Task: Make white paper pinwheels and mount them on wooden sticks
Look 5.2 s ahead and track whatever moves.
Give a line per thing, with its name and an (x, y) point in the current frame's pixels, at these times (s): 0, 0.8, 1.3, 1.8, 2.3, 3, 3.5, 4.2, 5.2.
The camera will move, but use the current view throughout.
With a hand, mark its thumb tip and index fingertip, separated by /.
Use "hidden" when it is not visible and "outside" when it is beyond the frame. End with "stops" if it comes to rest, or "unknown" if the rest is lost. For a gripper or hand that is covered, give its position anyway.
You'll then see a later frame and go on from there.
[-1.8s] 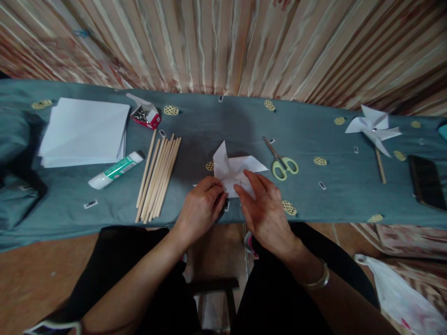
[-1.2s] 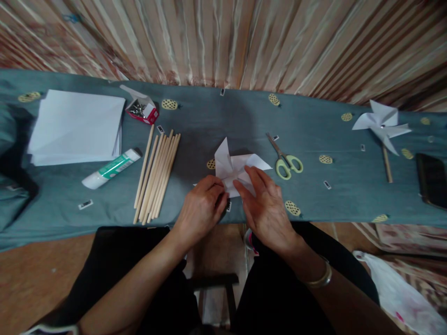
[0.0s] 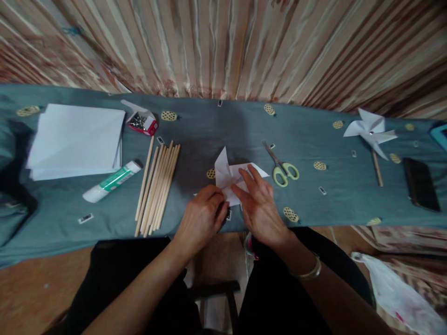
white paper pinwheel: (233, 182) (229, 183) (227, 185) (225, 184) (226, 182) (227, 181) (225, 181) (222, 182) (218, 185)
left hand: (226, 202)/(227, 205) (199, 194)/(204, 194) (189, 189)/(195, 186) (190, 189)/(198, 186) (197, 187)/(203, 183) (199, 185)/(207, 182) (203, 182)/(210, 179) (183, 180)/(190, 173) (199, 185)/(186, 159)
right hand: (241, 200)/(229, 188) (240, 194)/(227, 189) (238, 190)/(229, 185) (243, 191)/(234, 177) (223, 201)/(229, 181) (220, 201)/(226, 182) (216, 202)/(223, 182) (227, 199)/(228, 176) (239, 183)/(244, 167)

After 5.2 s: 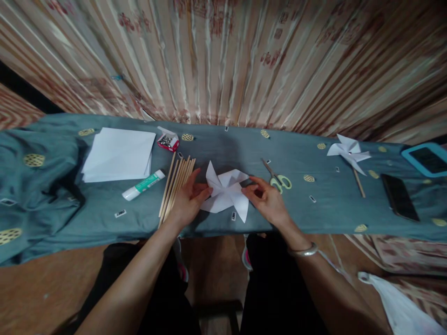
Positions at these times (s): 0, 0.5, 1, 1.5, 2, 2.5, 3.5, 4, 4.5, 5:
white paper pinwheel: (226, 191) (224, 188) (212, 186) (206, 189) (206, 188) (208, 185) (88, 166) (106, 164) (104, 164) (115, 164)
left hand: (212, 189)/(200, 169) (221, 191)/(212, 171) (211, 185)/(197, 168) (211, 195)/(202, 181) (206, 191)/(199, 183) (201, 190)/(199, 186) (90, 170)/(79, 159) (103, 170)/(101, 165) (103, 170)/(99, 164) (116, 170)/(109, 162)
right hand: (243, 189)/(246, 177) (237, 186)/(242, 172) (229, 185)/(236, 169) (222, 183)/(227, 169) (229, 179)/(225, 169) (214, 172)/(218, 174) (159, 144)/(164, 146) (160, 143)/(164, 145) (159, 144)/(165, 147) (206, 167)/(208, 172)

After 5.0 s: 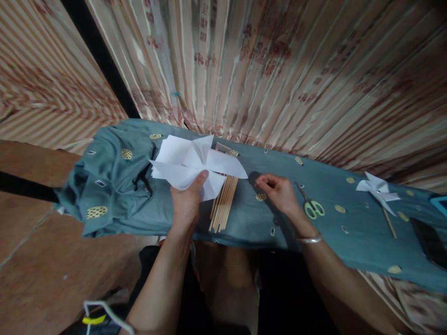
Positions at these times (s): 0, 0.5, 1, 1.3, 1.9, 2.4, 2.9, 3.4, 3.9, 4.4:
white paper pinwheel: (203, 167) (254, 189) (259, 184) (259, 183) (259, 185) (266, 188) (278, 196) (282, 203) stops
left hand: (208, 172)/(195, 165) (255, 193)/(243, 188) (263, 187)/(250, 180) (262, 186)/(249, 178) (262, 187)/(250, 182) (270, 190)/(256, 183) (280, 198)/(271, 194) (284, 206)/(276, 204) stops
right hand: (258, 181)/(256, 186) (281, 207)/(277, 208) (285, 204)/(281, 202) (280, 206)/(275, 207) (284, 208)/(279, 206) (284, 210)/(277, 212) (293, 203)/(293, 204) (287, 206)/(285, 206) stops

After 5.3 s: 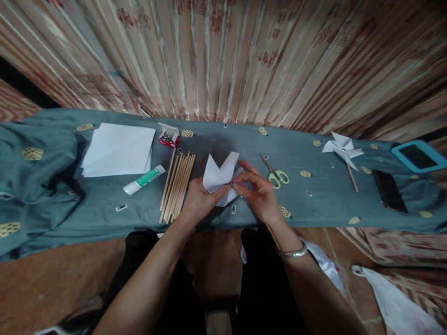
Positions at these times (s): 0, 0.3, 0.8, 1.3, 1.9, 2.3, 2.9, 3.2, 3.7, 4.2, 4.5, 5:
left hand: (230, 187)/(225, 185) (230, 188)/(225, 186) (235, 190)/(229, 187) (233, 186)/(228, 183) (234, 183)/(228, 178) (234, 183)/(228, 176) (232, 182)/(228, 177) stops
right hand: (232, 185)/(235, 184) (233, 185)/(247, 159) (237, 186)/(245, 159) (234, 182)/(247, 158) (234, 180)/(253, 155) (234, 180)/(251, 156) (234, 180)/(249, 157) (233, 180)/(248, 157) (232, 180)/(245, 158) (231, 180)/(243, 159) stops

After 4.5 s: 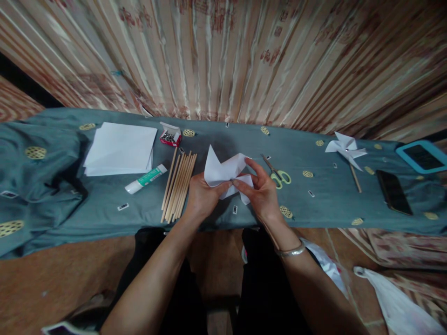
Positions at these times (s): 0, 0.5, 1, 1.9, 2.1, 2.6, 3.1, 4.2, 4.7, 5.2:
white paper pinwheel: (231, 180) (230, 181) (229, 180) (230, 181) (230, 181) (230, 181) (231, 187) (245, 174) (250, 171) (250, 170)
small metal thumbtack: (231, 181) (231, 181) (229, 181) (231, 181) (231, 181) (230, 181) (232, 188) (246, 175) (250, 172) (251, 171)
wooden stick: hidden hidden hidden hidden hidden hidden hidden hidden (189, 187) (209, 173)
left hand: (233, 183)/(229, 179) (231, 182)/(227, 178) (230, 183)/(226, 178) (231, 183)/(227, 180) (232, 184)/(227, 179) (230, 184)/(226, 179) (233, 190)/(229, 187) (193, 180)/(192, 175) (196, 175)/(194, 177) (210, 174)/(212, 176)
right hand: (233, 181)/(244, 160) (232, 182)/(243, 160) (230, 181)/(239, 162) (231, 180)/(244, 159) (231, 181)/(244, 160) (241, 177)/(247, 162) (233, 190)/(236, 189) (247, 176)/(250, 174) (251, 172)/(255, 170) (252, 172)/(254, 170)

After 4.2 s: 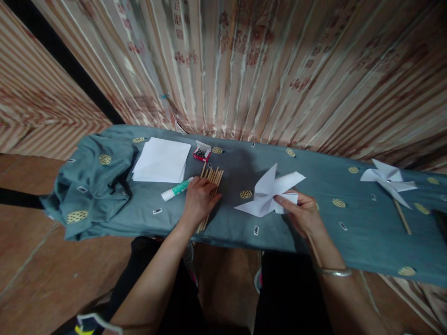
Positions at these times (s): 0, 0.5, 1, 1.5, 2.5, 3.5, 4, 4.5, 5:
white paper pinwheel: (272, 196) (277, 194) (278, 193) (279, 212) (303, 248) (309, 257) (311, 255) (313, 258) (312, 250)
wooden stick: hidden (214, 199) (236, 189) (253, 202) (259, 218) (271, 233) (271, 234) (275, 234) (275, 234)
left hand: (219, 194)/(218, 189) (222, 189)/(220, 190) (236, 191)/(238, 193) (260, 204)/(256, 200) (265, 222)/(259, 219) (274, 239)/(275, 236) (273, 238)/(275, 237) (278, 239)/(277, 237) (279, 239)/(275, 242)
right hand: (275, 198)/(277, 196) (279, 195)/(282, 193) (281, 195)/(282, 193) (287, 217)/(280, 206) (337, 263)/(317, 239) (330, 256)/(321, 243) (334, 258)/(326, 244) (339, 261)/(328, 241) (332, 251)/(321, 240)

